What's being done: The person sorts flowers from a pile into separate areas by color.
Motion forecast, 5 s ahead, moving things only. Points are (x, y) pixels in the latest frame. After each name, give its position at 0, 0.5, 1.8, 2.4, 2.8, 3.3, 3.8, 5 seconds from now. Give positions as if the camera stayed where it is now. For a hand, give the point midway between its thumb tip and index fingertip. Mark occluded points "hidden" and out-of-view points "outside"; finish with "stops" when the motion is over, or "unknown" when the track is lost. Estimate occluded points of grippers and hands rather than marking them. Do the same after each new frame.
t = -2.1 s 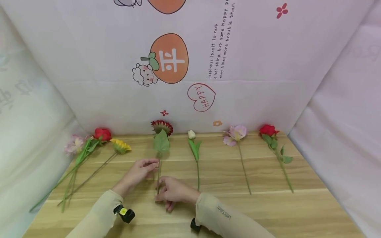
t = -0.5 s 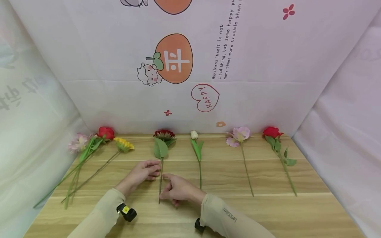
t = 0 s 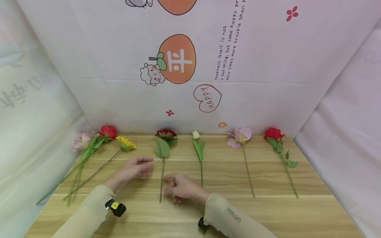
red rose: (93, 149) (93, 149) (94, 152) (96, 153) (95, 154) (98, 153) (112, 148) (174, 137)
left hand: (156, 162) (131, 155) (82, 175) (83, 176) (85, 178) (88, 175) (104, 168) (177, 157)
right hand: (167, 185) (170, 182) (171, 185) (170, 187) (170, 189) (171, 189) (172, 189) (182, 180)

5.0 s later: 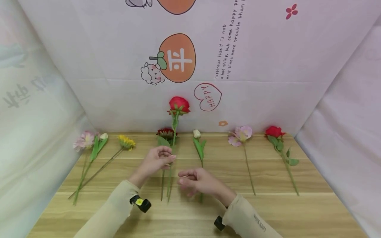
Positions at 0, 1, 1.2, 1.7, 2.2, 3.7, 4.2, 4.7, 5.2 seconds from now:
red rose: (174, 136) (195, 133) (197, 134) (212, 132) (247, 130) (282, 149) (285, 154) (279, 154) (279, 154)
left hand: (177, 156) (200, 148) (203, 147) (214, 148) (224, 156) (155, 165) (146, 170) (138, 171) (134, 170)
right hand: (183, 178) (195, 174) (198, 171) (212, 169) (244, 165) (283, 171) (286, 170) (283, 171) (282, 169)

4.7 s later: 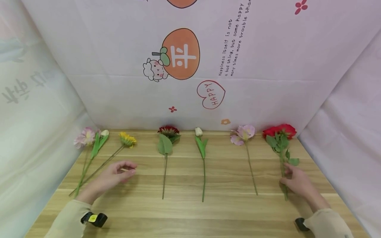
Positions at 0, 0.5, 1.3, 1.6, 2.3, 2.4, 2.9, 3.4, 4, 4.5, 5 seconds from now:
yellow flower: (115, 154) (115, 154) (115, 154) (115, 154) (115, 154) (115, 154) (118, 154) (119, 155) (118, 155) (118, 154) (119, 146)
left hand: (140, 169) (135, 168) (122, 161) (117, 159) (110, 161) (110, 163) (113, 164) (113, 166) (112, 166) (112, 166) (116, 159)
right hand: (287, 171) (285, 169) (272, 163) (267, 162) (256, 164) (254, 165) (247, 167) (242, 169) (235, 169) (217, 169) (207, 169)

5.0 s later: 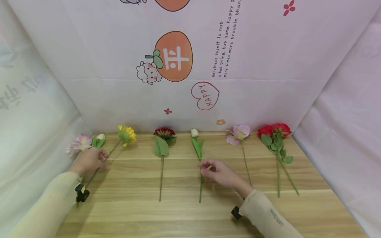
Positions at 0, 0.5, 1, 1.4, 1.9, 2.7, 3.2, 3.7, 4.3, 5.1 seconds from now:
yellow flower: (114, 149) (117, 139) (130, 133) (139, 133) (142, 135) (143, 138) (148, 147) (149, 149) (152, 154) (150, 159)
left hand: (112, 162) (122, 152) (139, 148) (150, 148) (153, 146) (154, 150) (153, 155) (154, 159) (146, 162) (138, 161)
right hand: (203, 169) (189, 168) (166, 178) (156, 178) (158, 179) (161, 180) (164, 182) (165, 184) (168, 185) (165, 185)

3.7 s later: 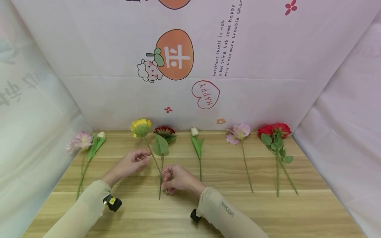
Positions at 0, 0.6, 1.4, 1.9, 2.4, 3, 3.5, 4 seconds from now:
yellow flower: (149, 147) (152, 153) (150, 157) (153, 156) (153, 156) (149, 158) stops
left hand: (154, 157) (146, 160) (138, 160) (135, 161) (129, 161) (120, 162) (109, 162) (88, 160)

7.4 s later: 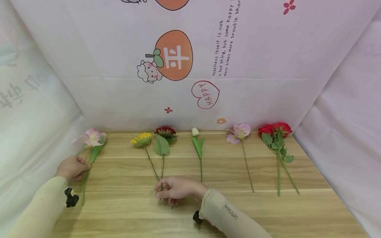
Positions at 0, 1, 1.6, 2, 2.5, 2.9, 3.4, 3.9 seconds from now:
pale pink flower: (89, 149) (121, 130) (157, 131) (165, 132) (169, 134) (178, 137) (202, 142) (222, 149)
left hand: (90, 166) (133, 148) (165, 149) (170, 150) (176, 152) (183, 153) (175, 159) (162, 166)
right hand: (160, 194) (164, 176) (169, 178) (175, 179) (180, 177) (190, 174) (221, 171) (242, 174)

